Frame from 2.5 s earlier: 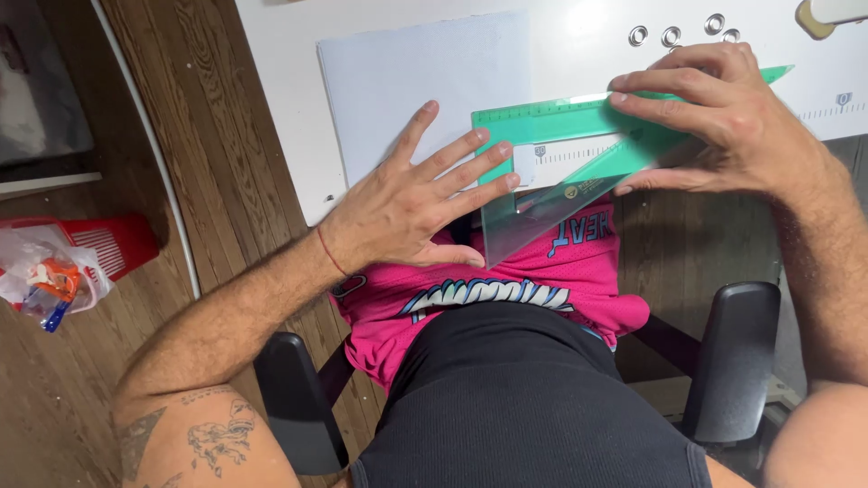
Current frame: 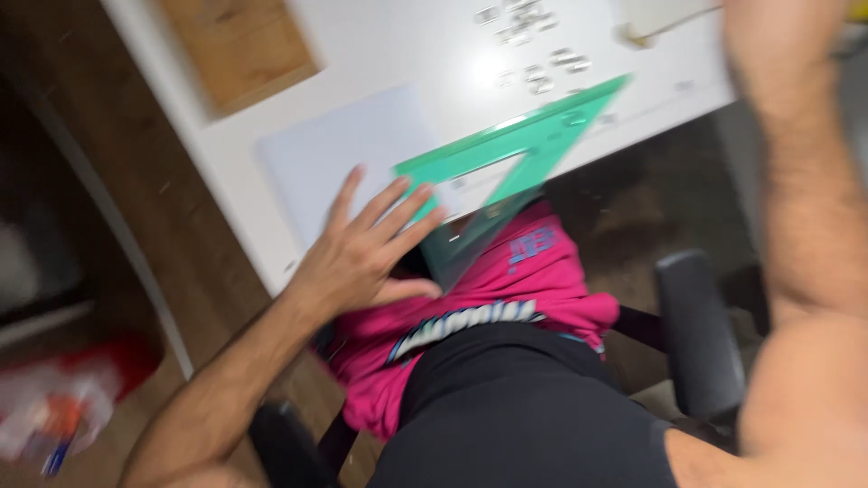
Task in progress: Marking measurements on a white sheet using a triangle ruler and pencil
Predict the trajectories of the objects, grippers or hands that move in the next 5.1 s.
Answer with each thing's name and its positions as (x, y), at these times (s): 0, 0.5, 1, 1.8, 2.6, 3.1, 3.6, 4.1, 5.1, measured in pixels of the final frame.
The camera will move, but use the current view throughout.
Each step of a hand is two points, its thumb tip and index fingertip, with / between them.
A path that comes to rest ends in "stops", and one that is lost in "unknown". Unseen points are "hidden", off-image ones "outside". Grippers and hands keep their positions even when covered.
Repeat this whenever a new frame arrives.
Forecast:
green triangle ruler: (488, 179) (453, 186) (432, 193) (426, 198) (425, 201) (451, 218) (733, 254) (680, 148) (656, 134)
orange pen with blue ends: hidden hidden (521, 67) (433, 106) (433, 112) (540, 172) (772, 179) (722, 143) (492, 201)
stack of white paper: (350, 169) (350, 169) (350, 169) (350, 169) (350, 169) (350, 169) (359, 171) (365, 194) (371, 198)
left hand: (442, 298)/(440, 213) (441, 300)/(440, 210) (440, 298)/(438, 207) (437, 294)/(436, 206) (438, 295)/(436, 206) (394, 289)/(372, 192) (447, 232)/(377, 86) (435, 267)/(417, 133) (416, 251)/(426, 245)

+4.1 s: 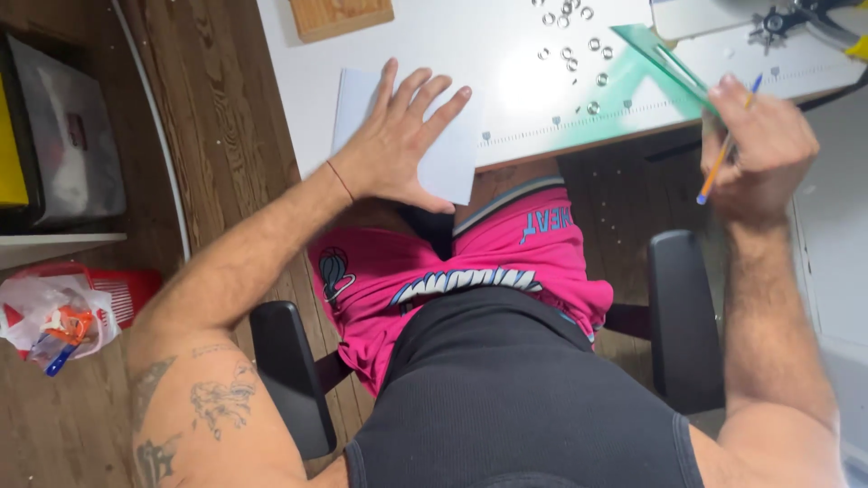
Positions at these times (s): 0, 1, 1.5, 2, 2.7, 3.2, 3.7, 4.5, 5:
green triangle ruler: (674, 70) (640, 47) stops
orange pen with blue ends: (728, 141) (515, 165) (496, 216) (520, 165) (560, 78) (519, 50) (519, 90) (525, 55) (526, 118)
stack of white paper: (407, 138) (412, 137) (407, 126) (403, 125) (419, 116) (415, 45) (422, 63) (465, 101) (443, 103)
left hand: (453, 218)/(463, 90) (441, 190)/(450, 189) (434, 180)/(445, 179) (408, 177)/(421, 191) (406, 172)/(429, 172) (387, 25)/(360, 2) (400, 69)/(371, 52) (394, 88)/(417, 83) (414, 105)/(412, 109)
right hand: (713, 102)/(711, 93) (534, 182)/(496, 180) (524, 226)/(509, 224) (552, 186)/(529, 173) (559, 52)/(544, 44) (448, 24)/(455, 23) (442, 64)/(444, 60) (490, 88)/(474, 73) (508, 110)/(483, 115)

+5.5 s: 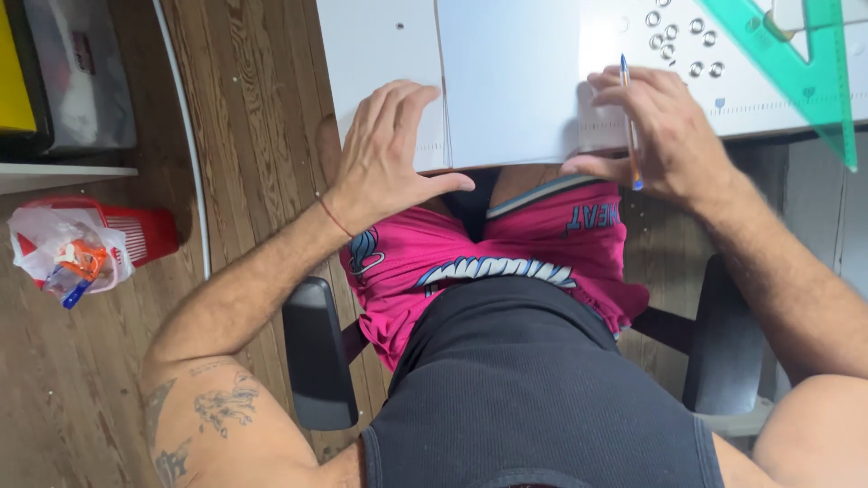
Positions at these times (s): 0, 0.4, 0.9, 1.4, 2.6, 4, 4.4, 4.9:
green triangle ruler: (793, 52) (793, 52) (793, 52) (798, 35) (541, 166) (536, 100) (543, 97) (521, 114)
orange pen with blue ends: (631, 122) (609, 163) (611, 156) (844, 143) (673, 172) (660, 160) stops
left hand: (476, 183)/(435, 89) (474, 169)/(453, 124) (477, 166)/(457, 128) (487, 185)/(470, 134) (469, 177)/(460, 100) (470, 144)/(467, 99) stops
right hand: (569, 179)/(592, 100) (566, 164)/(587, 156) (568, 156)/(582, 148) (814, 145)/(852, 95) (655, 149)/(640, 142) (650, 150)/(628, 131) (648, 153)/(627, 130) (645, 142)/(631, 129)

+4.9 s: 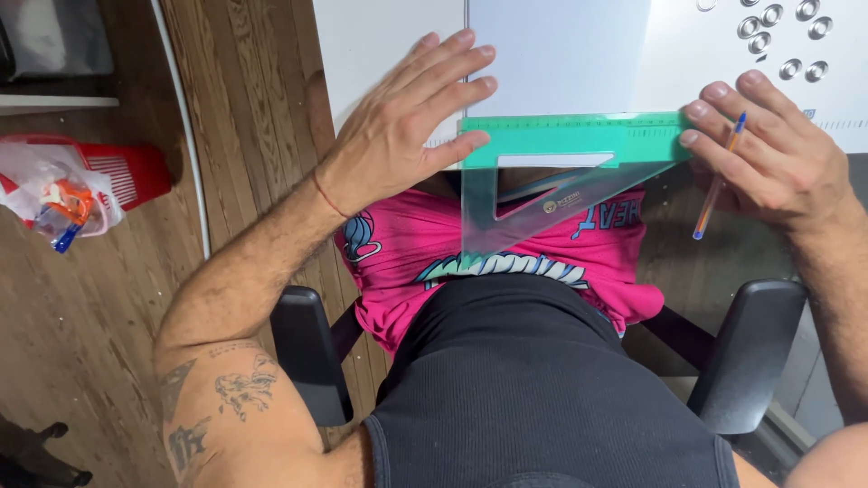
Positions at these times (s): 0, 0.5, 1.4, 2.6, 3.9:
orange pen with blue ends: (719, 176) (720, 177) (600, 71) (734, 83) (688, 87)
right hand: (703, 151)/(689, 133) (696, 157)/(689, 134) (550, 96)/(533, 93) (656, 89)/(646, 91) (626, 97)/(619, 99)

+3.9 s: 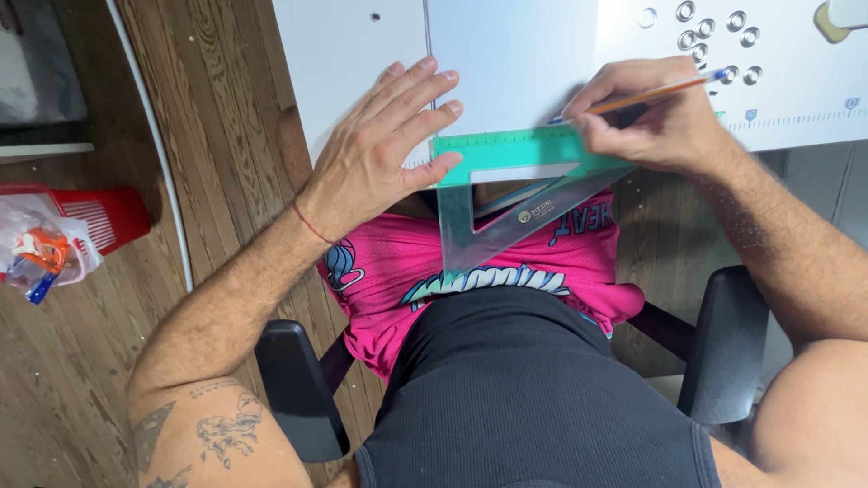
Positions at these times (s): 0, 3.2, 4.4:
green triangle ruler: (534, 174) (545, 234) (614, 186)
orange pen with blue ends: (637, 98) (639, 313) (717, 215)
right hand: (583, 110)/(577, 112) (605, 307)/(606, 293) (686, 206)/(678, 193)

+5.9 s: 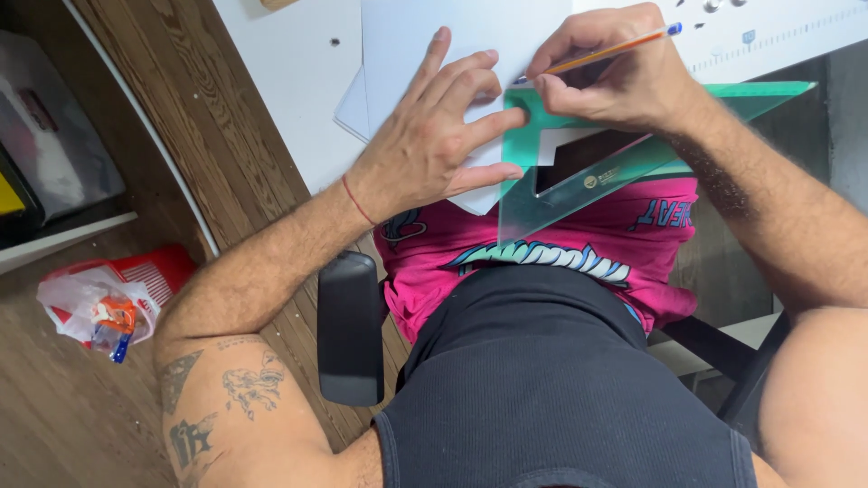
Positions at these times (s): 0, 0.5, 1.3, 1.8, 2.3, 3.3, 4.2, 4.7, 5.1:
green triangle ruler: (604, 144) (600, 144) (602, 121) (569, 199) (512, 188) (503, 170) stops
orange pen with blue ends: (598, 54) (593, 57) (643, 140) (632, 212) (568, 211) (563, 194) (551, 89) (526, 82) (518, 96)
single white paper sheet: (464, 70) (464, 70) (472, 75) (459, 93) (460, 106) stops
left hand: (525, 173)/(515, 120) (522, 172)/(516, 119) (502, 133)/(523, 75) (419, 120)/(442, 81) (424, 160)/(404, 101) (426, 181)/(402, 112) (428, 166)/(401, 113) stops
right hand: (548, 76)/(539, 76) (542, 80)/(534, 81) (643, 152)/(618, 144) (592, 214)/(596, 215) (546, 199)/(526, 204) (553, 186)/(523, 186) (522, 88)/(500, 68) (481, 82)/(474, 88) (474, 112)/(465, 113)

